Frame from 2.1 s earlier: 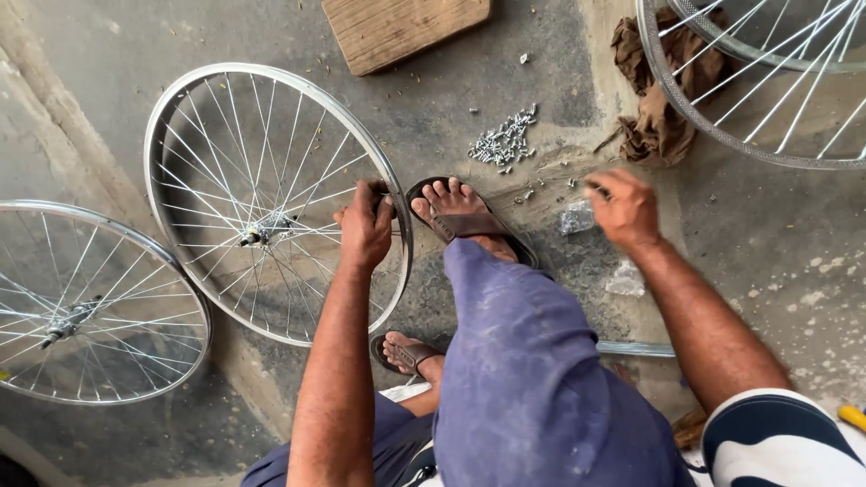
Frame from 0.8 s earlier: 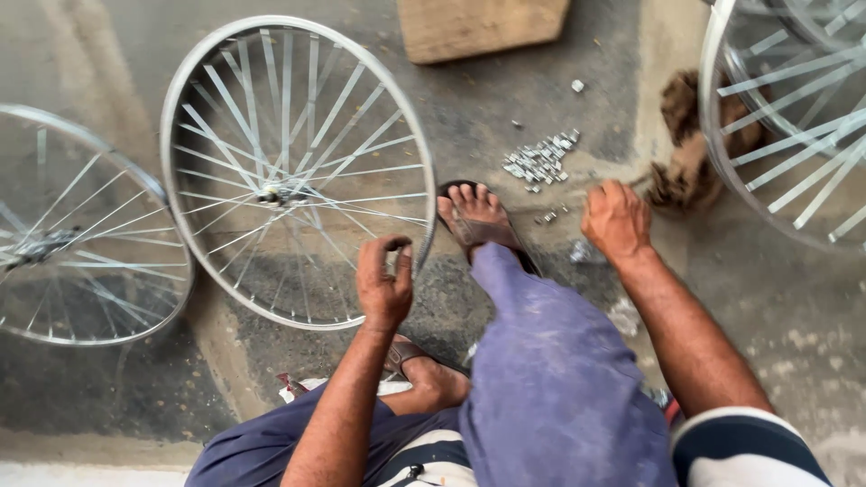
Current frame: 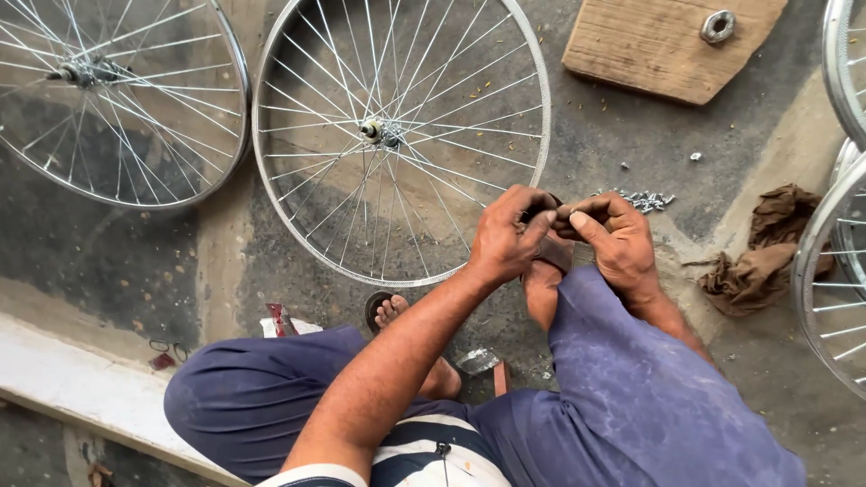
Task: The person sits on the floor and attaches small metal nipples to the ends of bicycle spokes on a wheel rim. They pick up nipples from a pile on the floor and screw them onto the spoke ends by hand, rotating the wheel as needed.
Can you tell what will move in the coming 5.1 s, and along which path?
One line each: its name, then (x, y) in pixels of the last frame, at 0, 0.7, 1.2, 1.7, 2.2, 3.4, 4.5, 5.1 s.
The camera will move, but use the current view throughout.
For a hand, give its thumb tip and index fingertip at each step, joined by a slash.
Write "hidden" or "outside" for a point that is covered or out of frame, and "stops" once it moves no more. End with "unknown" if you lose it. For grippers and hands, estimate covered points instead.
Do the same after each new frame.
silver spoked bicycle wheel: (401, 129) (401, 129) (401, 129) (401, 129) (379, 108) (382, 115) (391, 126) (376, 123)
left hand: (550, 214)/(551, 201) (554, 215)/(549, 197) (551, 211)/(553, 198) (497, 199)/(471, 193) (502, 188)/(489, 187) (517, 185)/(509, 183) (534, 194)/(533, 176) (506, 203)/(504, 183)
right hand: (575, 217)/(570, 209) (566, 214)/(565, 203) (561, 215)/(570, 204) (578, 206)/(584, 193) (555, 215)/(552, 203) (538, 204)/(551, 198) (539, 205)/(542, 191) (523, 224)/(529, 207)

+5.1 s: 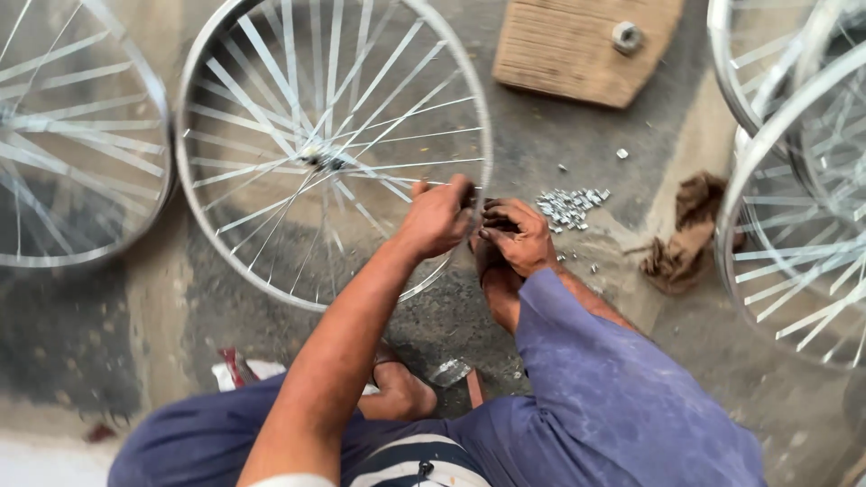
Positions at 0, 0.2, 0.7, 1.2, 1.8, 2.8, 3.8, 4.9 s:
silver spoked bicycle wheel: (333, 146) (331, 145) (351, 144) (347, 159) (371, 151) stops
left hand: (469, 214)/(464, 194) (459, 209)/(455, 194) (462, 215)/(462, 198) (449, 219)/(445, 198) (455, 219)/(455, 204) (439, 249)/(439, 241) (473, 238)/(471, 225) (545, 229)/(549, 207)
right hand: (487, 233)/(491, 215) (513, 240)/(519, 225) (574, 226)/(594, 203) (576, 205)/(574, 196) (583, 286)/(603, 278) (585, 272)/(583, 273) (584, 223)/(582, 217) (554, 212)/(552, 197)

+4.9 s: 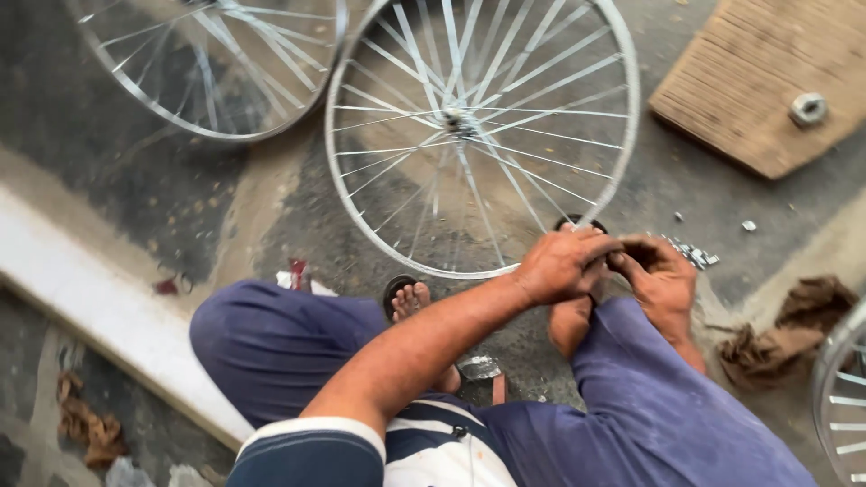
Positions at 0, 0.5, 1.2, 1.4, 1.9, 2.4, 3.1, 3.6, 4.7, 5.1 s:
silver spoked bicycle wheel: (480, 119) (480, 119) (477, 107) (476, 103) (481, 99) (472, 110) (471, 110) (478, 108) (494, 104) (501, 107)
left hand: (603, 266)/(616, 248) (494, 186)/(480, 173) (473, 206)/(467, 165) (514, 216)/(472, 175) (544, 226)/(525, 217) (573, 215)/(561, 212) (568, 213)/(559, 209) (570, 222)/(557, 221) (562, 224)/(567, 209) (563, 220)/(567, 200)
right hand: (618, 256)/(622, 242) (640, 219)/(643, 209) (623, 212)/(624, 205) (622, 210)/(624, 202) (621, 211)/(623, 201) (598, 241)/(612, 235) (587, 236)/(601, 237) (588, 236)/(597, 222) (565, 240)/(572, 221) (565, 242)/(570, 221)

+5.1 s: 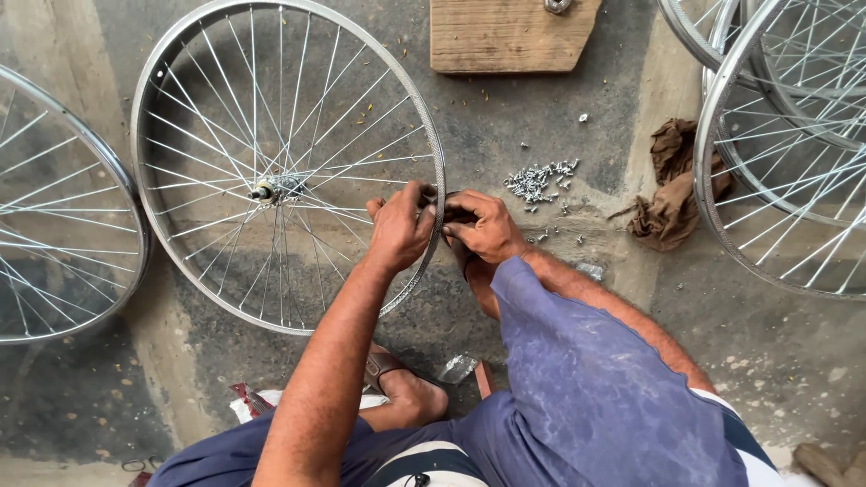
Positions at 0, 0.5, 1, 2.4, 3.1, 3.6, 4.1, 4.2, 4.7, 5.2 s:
silver spoked bicycle wheel: (288, 168) (305, 171) (309, 186) (333, 166) stops
small clear plastic packet of parts: (589, 272) (589, 272) (589, 272) (604, 262) (611, 264) hidden hidden hidden hidden hidden
small metal spoke nipple: hidden hidden hidden hidden hidden hidden hidden (591, 203) (543, 219) (520, 213)
left hand: (433, 211)/(426, 191) (435, 213)/(429, 197) (430, 212)/(422, 191) (422, 238)/(421, 230) (423, 239)/(421, 232) (424, 239)/(421, 232) (426, 237)/(423, 229) (427, 238)/(424, 231) (505, 231)/(501, 211) (506, 209)/(505, 195)
right hand: (447, 229)/(439, 209) (450, 232)/(446, 208) (600, 257)/(613, 251) (598, 268)/(615, 255) (603, 249)/(607, 248) (605, 250)/(609, 251) (603, 219)/(604, 215) (598, 209)/(594, 203) (555, 214)/(549, 213) (529, 207)/(529, 196)

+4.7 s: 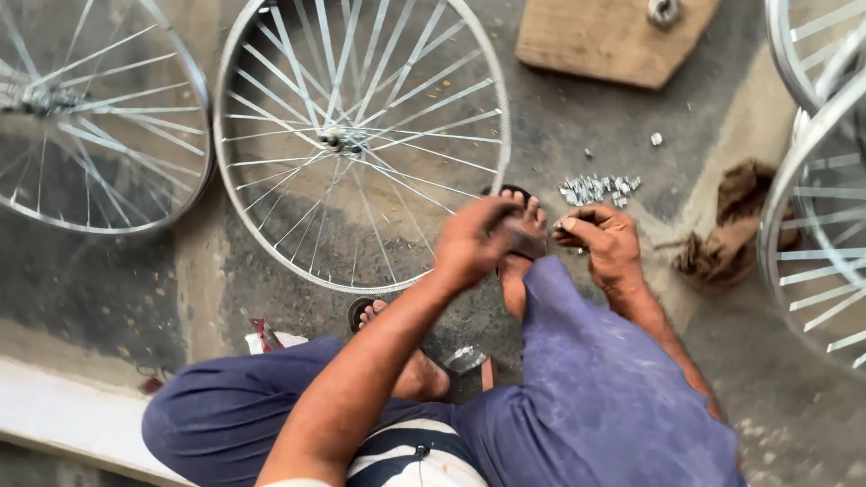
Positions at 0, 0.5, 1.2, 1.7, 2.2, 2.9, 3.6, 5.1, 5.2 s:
silver spoked bicycle wheel: (361, 135) (361, 135) (361, 135) (361, 135) (353, 122) (352, 121) (358, 118) (362, 141) (362, 140)
small metal spoke nipple: (559, 225) (532, 209) (517, 205) hidden hidden hidden hidden hidden hidden
left hand: (513, 224)/(513, 203) (517, 201)/(519, 188) (513, 208)/(517, 189) (477, 186)/(468, 192) (503, 182)/(491, 173) (505, 181)/(495, 172) (511, 188)/(495, 186) (516, 180)/(523, 161) (513, 179)/(523, 160)
right hand: (571, 222)/(566, 220) (543, 206)/(545, 196) (527, 204)/(527, 189) (520, 213)/(515, 199) (522, 197)/(534, 190) (518, 195)/(527, 190) (533, 193)/(534, 177) stops

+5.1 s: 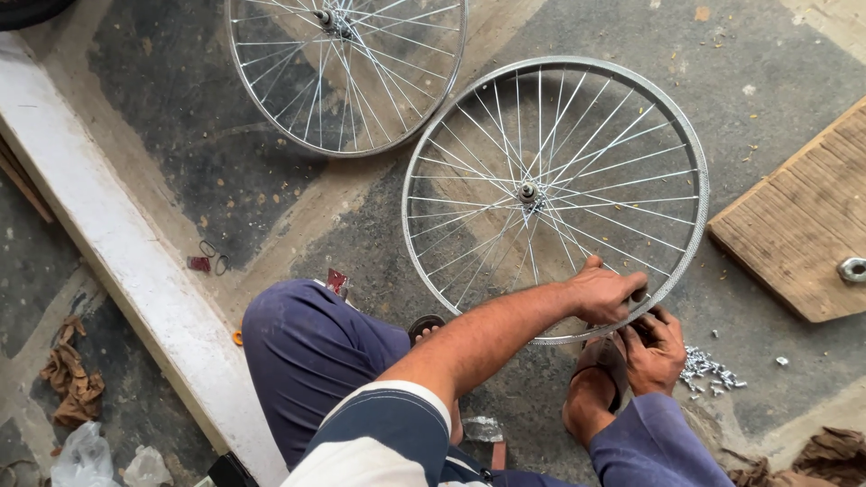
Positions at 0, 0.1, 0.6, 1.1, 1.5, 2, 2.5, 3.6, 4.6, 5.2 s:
silver spoked bicycle wheel: (555, 200) (555, 199) (556, 194) (560, 184) (556, 184) (552, 219) (485, 267) (457, 289) (450, 243) (489, 232)
left hand: (624, 308)/(637, 298) (622, 306)/(637, 297) (627, 311)/(640, 297) (613, 279)/(628, 262) (549, 243)/(541, 236) (535, 266)/(531, 245) (492, 306)/(494, 286) (461, 378)/(465, 368) (444, 439)/(456, 407) (471, 451)/(486, 395)
right hand: (622, 327)/(635, 312) (624, 327)/(635, 312) (627, 323)/(638, 309) (629, 317)/(639, 305) (627, 319)/(636, 307) (644, 328)/(688, 296) (554, 384)/(607, 309) outside/(751, 481) (671, 399)/(673, 389) (636, 449)/(642, 452)

